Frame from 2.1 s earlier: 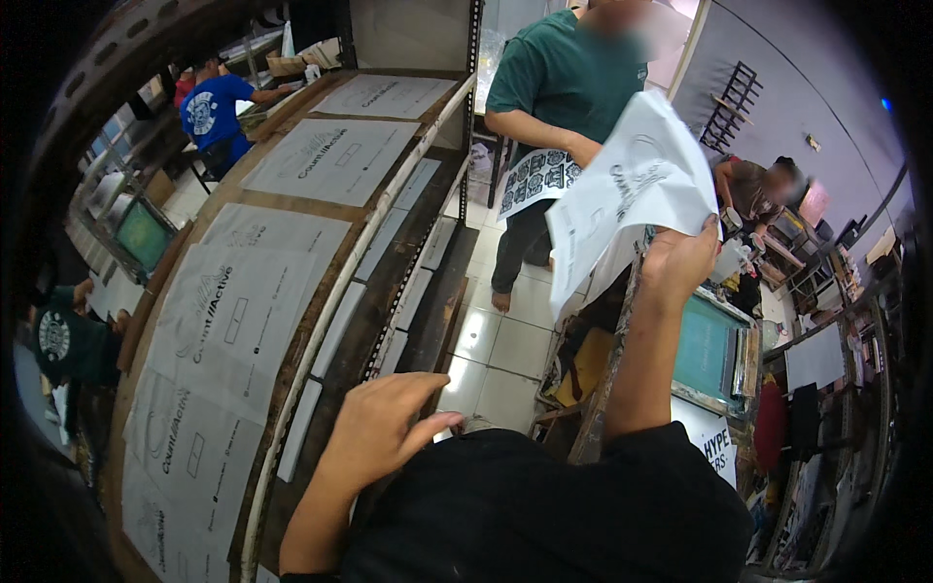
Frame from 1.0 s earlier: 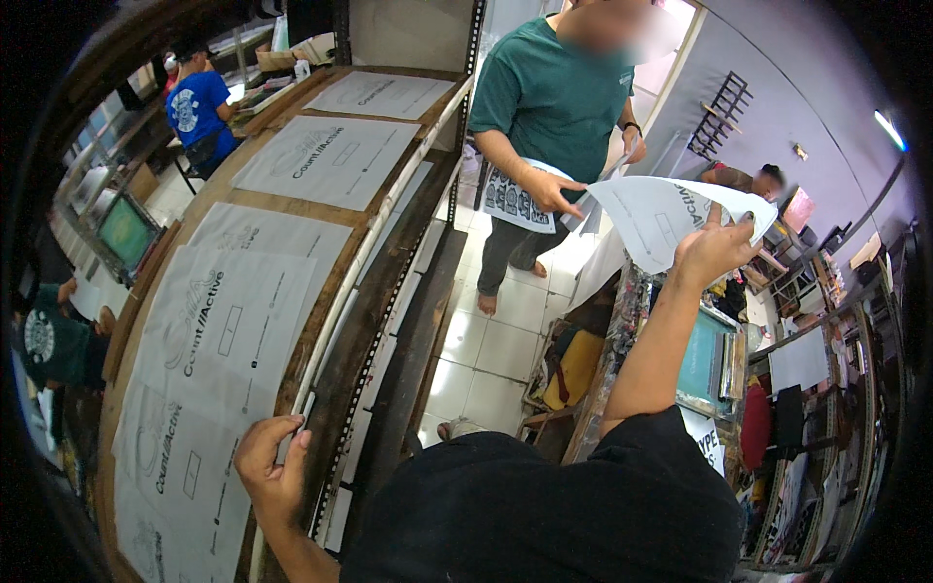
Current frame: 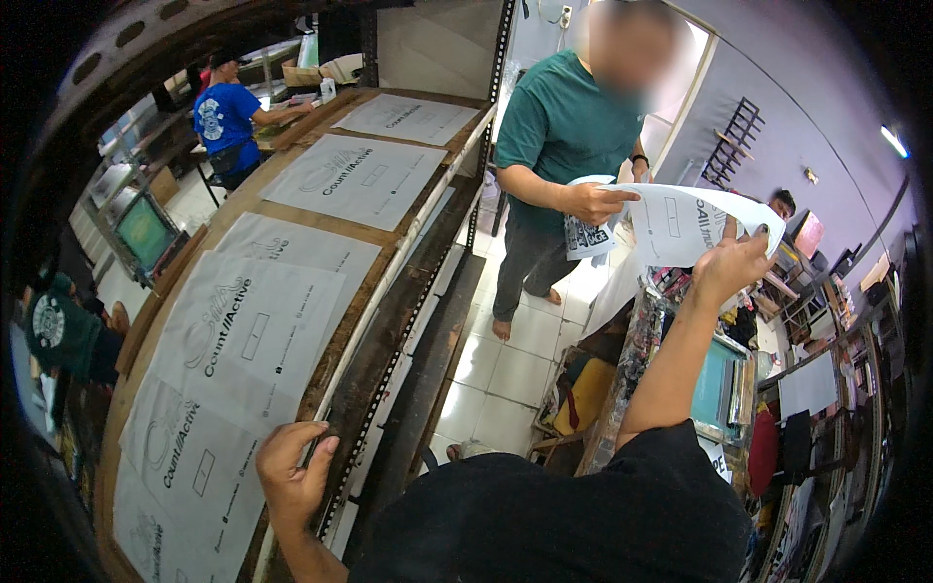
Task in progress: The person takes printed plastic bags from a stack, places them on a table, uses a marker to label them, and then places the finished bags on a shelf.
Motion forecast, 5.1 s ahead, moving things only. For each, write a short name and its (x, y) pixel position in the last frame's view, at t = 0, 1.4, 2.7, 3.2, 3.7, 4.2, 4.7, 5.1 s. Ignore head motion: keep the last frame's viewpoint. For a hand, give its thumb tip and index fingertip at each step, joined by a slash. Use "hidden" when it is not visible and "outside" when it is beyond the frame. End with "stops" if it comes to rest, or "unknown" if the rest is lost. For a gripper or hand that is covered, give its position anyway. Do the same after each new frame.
white printed Count//Active plastic bag: (685, 222) (691, 209) (685, 225) (677, 220) (628, 217) (556, 246) (525, 282) (512, 307)
left hand: (331, 442)/(318, 430) (328, 443)/(316, 429) (333, 439)/(317, 429) (335, 440)/(319, 430) (346, 445)/(323, 431) (373, 421)/(339, 404) (412, 309)/(398, 286) (407, 291)/(397, 290)
right hand: (758, 229)/(772, 227) (759, 208)/(766, 204) (757, 203)/(762, 203) (750, 203)/(759, 200) (677, 175)/(655, 165) (601, 213)/(584, 198) (553, 234)/(529, 221) (534, 248)/(518, 248)

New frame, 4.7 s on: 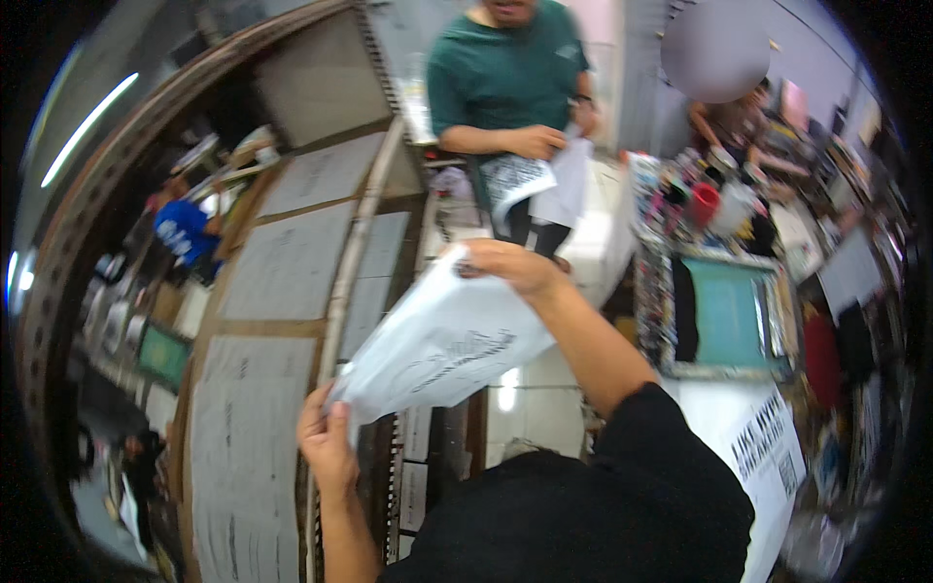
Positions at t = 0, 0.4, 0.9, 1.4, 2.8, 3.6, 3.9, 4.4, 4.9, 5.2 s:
white printed Count//Active plastic bag: (437, 343) (445, 366) (374, 392) (294, 483) outside outside hidden hidden hidden hidden
left hand: (344, 403)/(330, 380) (327, 393)/(325, 390) (323, 403)/(321, 397) (253, 430)/(250, 423) unknown
right hand: (464, 263)/(438, 255) (454, 283)/(439, 287) (439, 286)/(431, 277) (437, 346)/(418, 328) (449, 465)/(430, 453) (421, 522)/(408, 503) (426, 525)/(415, 510) (473, 471)/(468, 454) (502, 440)/(500, 424) (494, 451)/(493, 435)

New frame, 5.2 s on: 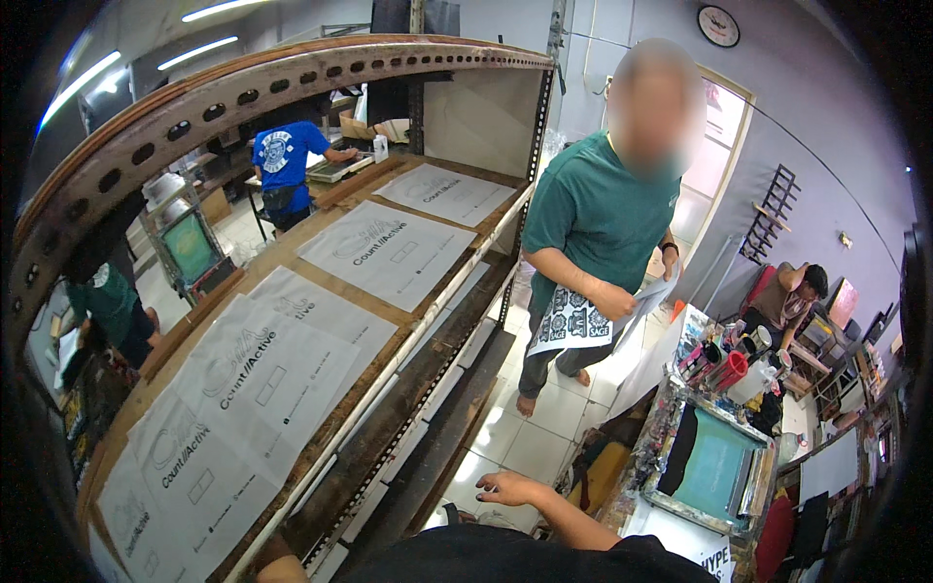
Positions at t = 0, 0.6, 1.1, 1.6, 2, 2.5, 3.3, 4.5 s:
stack of white printed plastic bags: (308, 487) (308, 487) (308, 487) (308, 487) hidden hidden (312, 516) (306, 509)
left hand: (270, 479)/(268, 485) (272, 479)/(270, 484) (271, 487)/(268, 492) (267, 489)/(264, 493) (264, 502)/(261, 505) (265, 514)/(262, 518) (281, 539)/(277, 541) (279, 547)/(266, 539)
right hand: (477, 499)/(479, 487) (473, 501)/(475, 487) (474, 489)/(476, 475) (478, 505)/(478, 490) (485, 504)/(485, 492) (477, 496)/(475, 483) (427, 498)/(423, 486) (449, 500)/(447, 490)

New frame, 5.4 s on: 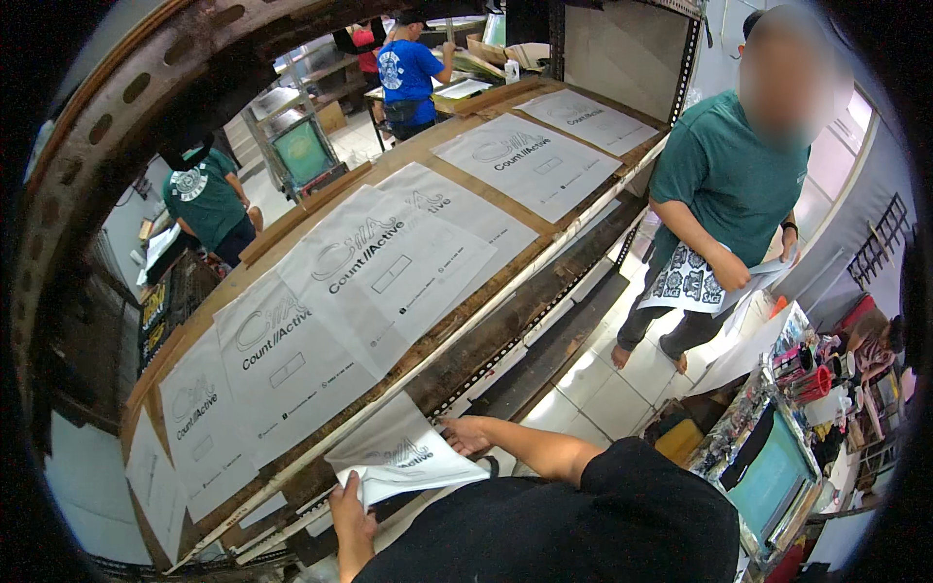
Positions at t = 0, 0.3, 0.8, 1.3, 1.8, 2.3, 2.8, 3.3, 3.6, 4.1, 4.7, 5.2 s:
stack of white printed plastic bags: (404, 455) (419, 461) (511, 427) (603, 398) (524, 346) (395, 266) (342, 203) (419, 259) (417, 258) (410, 255) stops
left hand: (351, 472)/(358, 474) (372, 465)/(383, 464) (476, 438)/(488, 433) (534, 441)/(549, 427) (411, 434)/(424, 398) (278, 318)/(293, 297) (247, 245)/(261, 237) (374, 308)/(376, 305) (376, 317)/(366, 296) (366, 316)/(354, 292) (354, 321)/(352, 293) (361, 337)/(349, 291)
right hand: (438, 421)/(436, 443) (437, 435)/(437, 441) (567, 402)/(558, 402) (689, 339)/(678, 326) (630, 212)/(615, 205) (471, 136)/(464, 133) (404, 84)/(390, 88) (448, 197)/(456, 185) (462, 218)/(455, 186) (461, 226)/(474, 211) (476, 247)/(478, 229) (479, 256)/(482, 225)

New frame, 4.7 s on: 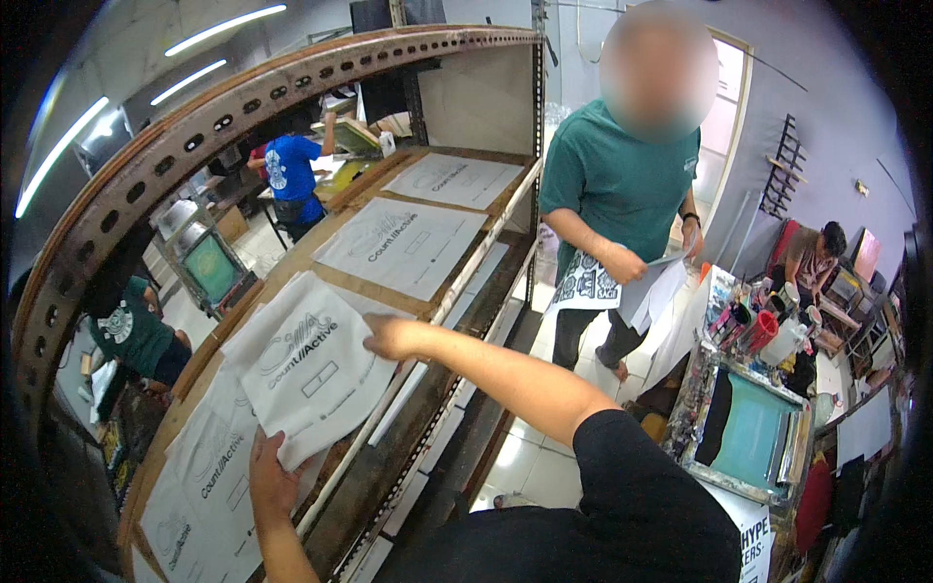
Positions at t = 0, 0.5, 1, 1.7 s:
stack of white printed plastic bags: (311, 367) (308, 368) (316, 372) (350, 351)
left hand: (279, 439)/(271, 414) (290, 451)/(268, 413) (304, 441)/(279, 407) (274, 342)/(257, 330)
right hand: (365, 344)/(364, 325) (369, 352)/(366, 321) (397, 334)/(386, 307) (424, 309)/(422, 298)

